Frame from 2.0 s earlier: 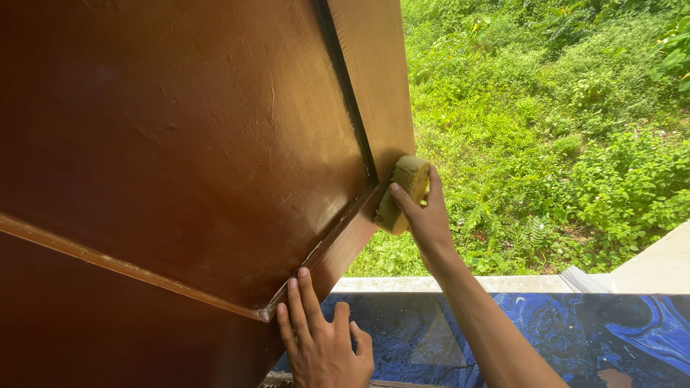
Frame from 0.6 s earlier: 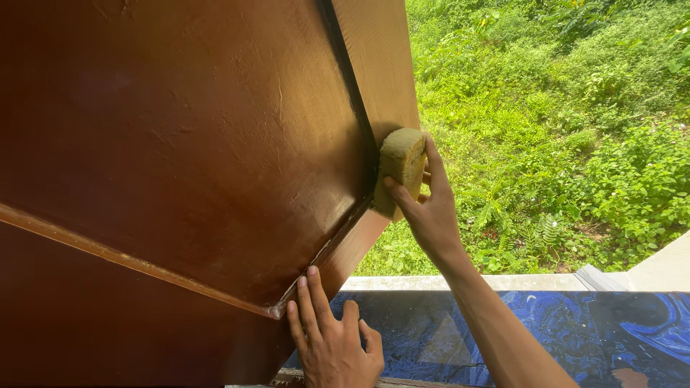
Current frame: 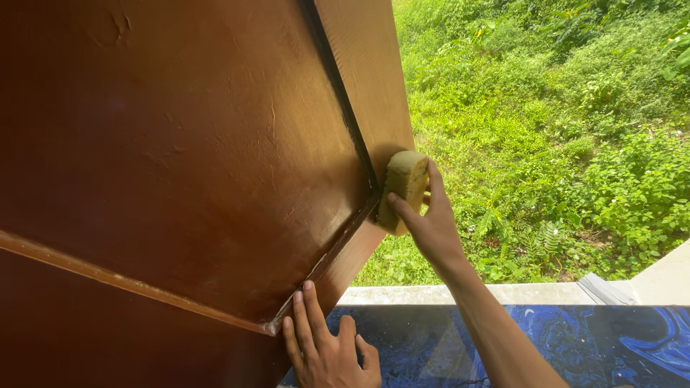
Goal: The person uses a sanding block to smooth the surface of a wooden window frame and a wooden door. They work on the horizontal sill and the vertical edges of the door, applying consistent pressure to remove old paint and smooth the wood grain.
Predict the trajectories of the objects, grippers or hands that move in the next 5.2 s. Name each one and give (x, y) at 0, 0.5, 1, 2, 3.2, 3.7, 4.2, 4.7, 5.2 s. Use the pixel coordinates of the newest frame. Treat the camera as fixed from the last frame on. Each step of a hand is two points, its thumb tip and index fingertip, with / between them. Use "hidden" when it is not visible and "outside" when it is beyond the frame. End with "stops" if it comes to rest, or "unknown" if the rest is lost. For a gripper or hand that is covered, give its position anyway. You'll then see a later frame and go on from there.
worn olive-yellow sanding sponge: (403, 191) (400, 194) (407, 198) (403, 204) (400, 199) (398, 195) (402, 202) (378, 196) (384, 206)
right hand: (391, 202)/(429, 161) (389, 208)/(423, 163) (395, 205)/(430, 170) (392, 208)/(427, 175) (387, 209)/(423, 171) (388, 206)/(422, 168) (390, 213)/(422, 173) (369, 220)/(394, 165) (373, 227)/(398, 178)

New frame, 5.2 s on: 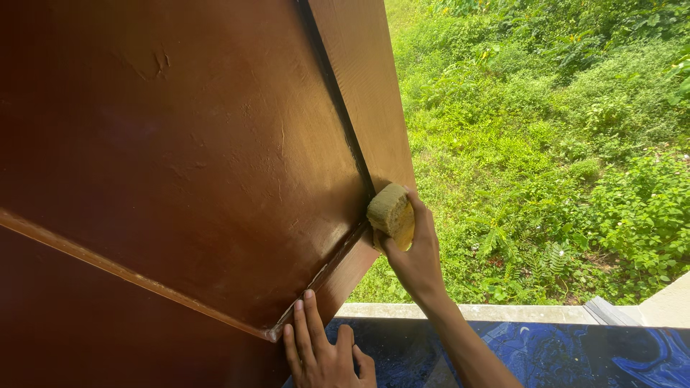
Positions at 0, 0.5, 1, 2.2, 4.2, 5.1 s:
worn olive-yellow sanding sponge: (391, 217) (371, 218) (372, 248) (338, 243) (214, 289) (50, 380)
left hand: (351, 351)/(347, 338) (351, 351)/(346, 335) (350, 342)/(343, 323) (341, 340)/(333, 329) unknown
right hand: (380, 237)/(407, 190) (361, 245)/(385, 191) (358, 265)/(380, 221) (326, 267)/(349, 208) (216, 325)/(228, 234) outside/(9, 355)

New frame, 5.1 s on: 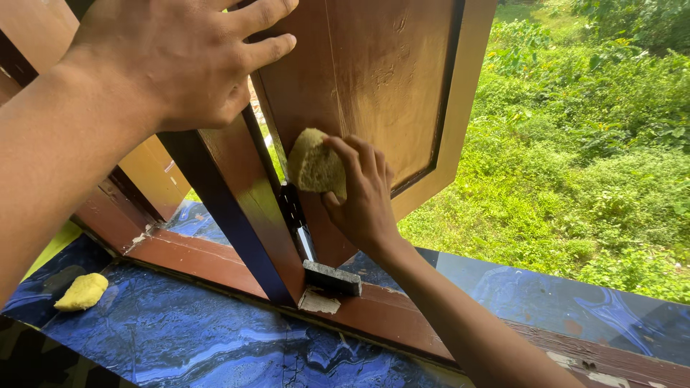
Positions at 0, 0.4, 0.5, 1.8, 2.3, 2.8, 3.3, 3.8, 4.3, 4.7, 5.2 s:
worn olive-yellow sanding sponge: (316, 163) (318, 139) (324, 94) (305, 133) (311, 167) (301, 119) (317, 178) (312, 133) (316, 188) (316, 171) (307, 160)
left hand: (243, 69)/(278, 31) (247, 83)/(262, 46) (255, 90)/(264, 54) (255, 98)/(265, 55) (252, 97)/(267, 53) (253, 99)/(269, 54) (254, 98)/(266, 57) (261, 106)/(278, 58) (260, 105)/(268, 63) (258, 102)/(269, 65) (258, 100)/(269, 64)
right hand: (328, 194)/(328, 137) (330, 169)/(324, 110) (332, 134)/(337, 63) (318, 163)/(314, 105) (339, 185)/(311, 134) (320, 151)/(307, 86) (335, 198)/(316, 148) (326, 151)/(308, 99) (339, 206)/(317, 158) (339, 176)/(311, 134) (326, 183)/(310, 129)

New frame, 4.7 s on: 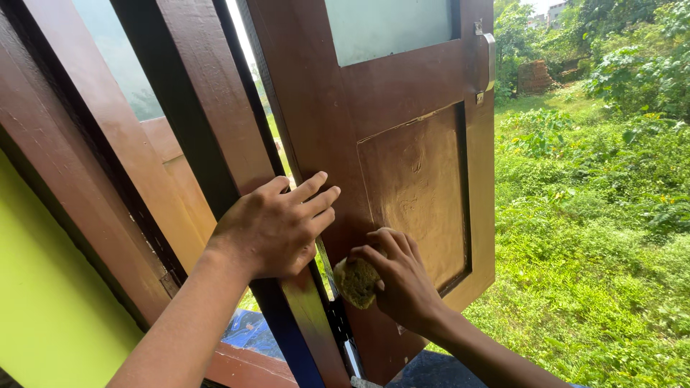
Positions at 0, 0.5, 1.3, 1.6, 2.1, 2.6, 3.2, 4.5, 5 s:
worn olive-yellow sanding sponge: (357, 281) (349, 272) (345, 245) (345, 259) (357, 276) (360, 283) (360, 281) (354, 295) (347, 270)
left hand: (313, 235)/(321, 209) (313, 233)/(320, 207) (318, 230)/(323, 206) (318, 234)/(320, 209) (324, 256)/(324, 232) stops
right hand: (377, 284)/(352, 251) (366, 291)/(351, 248) (360, 269)/(348, 222) (363, 280)/(348, 234) (375, 292)/(358, 250) (375, 301)/(362, 258) (382, 291)/(357, 251) (377, 302)/(350, 267) (366, 287)/(349, 246)

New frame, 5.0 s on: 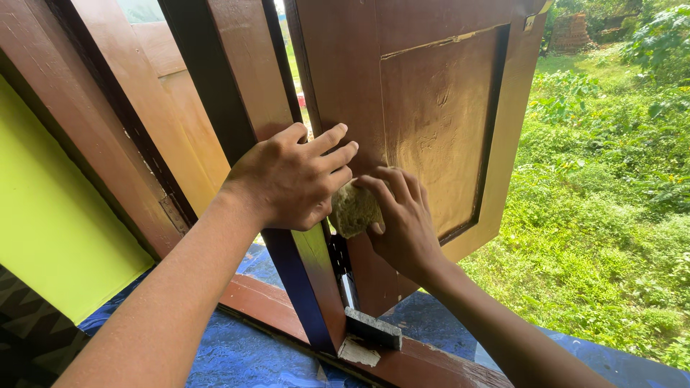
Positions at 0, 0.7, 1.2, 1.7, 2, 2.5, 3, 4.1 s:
worn olive-yellow sanding sponge: (355, 208) (360, 236) (360, 211) (374, 249) (372, 224) (377, 179) (380, 163) (369, 98)
right hand: (372, 228)/(360, 182) (376, 248)/(365, 207) (373, 235)/(372, 183) (370, 272)/(394, 220) (361, 244)/(398, 192) (364, 203)/(394, 148) (376, 186)/(399, 134) (372, 136)/(396, 63)

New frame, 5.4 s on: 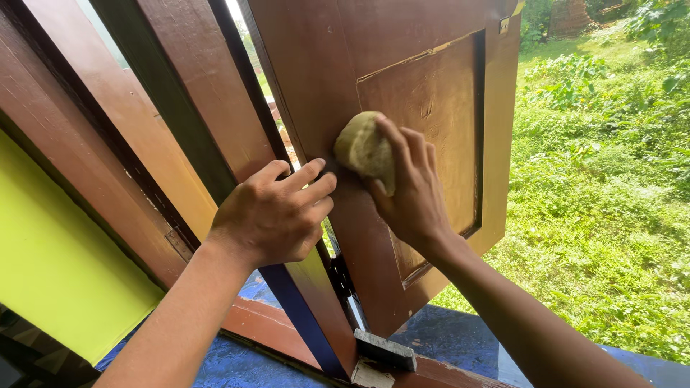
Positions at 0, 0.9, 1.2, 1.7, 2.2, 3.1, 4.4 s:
worn olive-yellow sanding sponge: (367, 150) (391, 132) (392, 147) (399, 173) (391, 117) (448, 79) (458, 95)
left hand: (318, 213)/(307, 208) (316, 224)/(309, 210) (317, 225)/(311, 209) (327, 178)/(320, 166) (386, 66)/outside (369, 72)/(383, 17) (368, 63)/(365, 45)
right hand: (371, 182)/(383, 117) (398, 159)/(412, 94) (390, 173)/(414, 114) (392, 190)/(417, 140) (380, 141)/(408, 82) (441, 96)/(472, 50) (448, 106)/(485, 67)

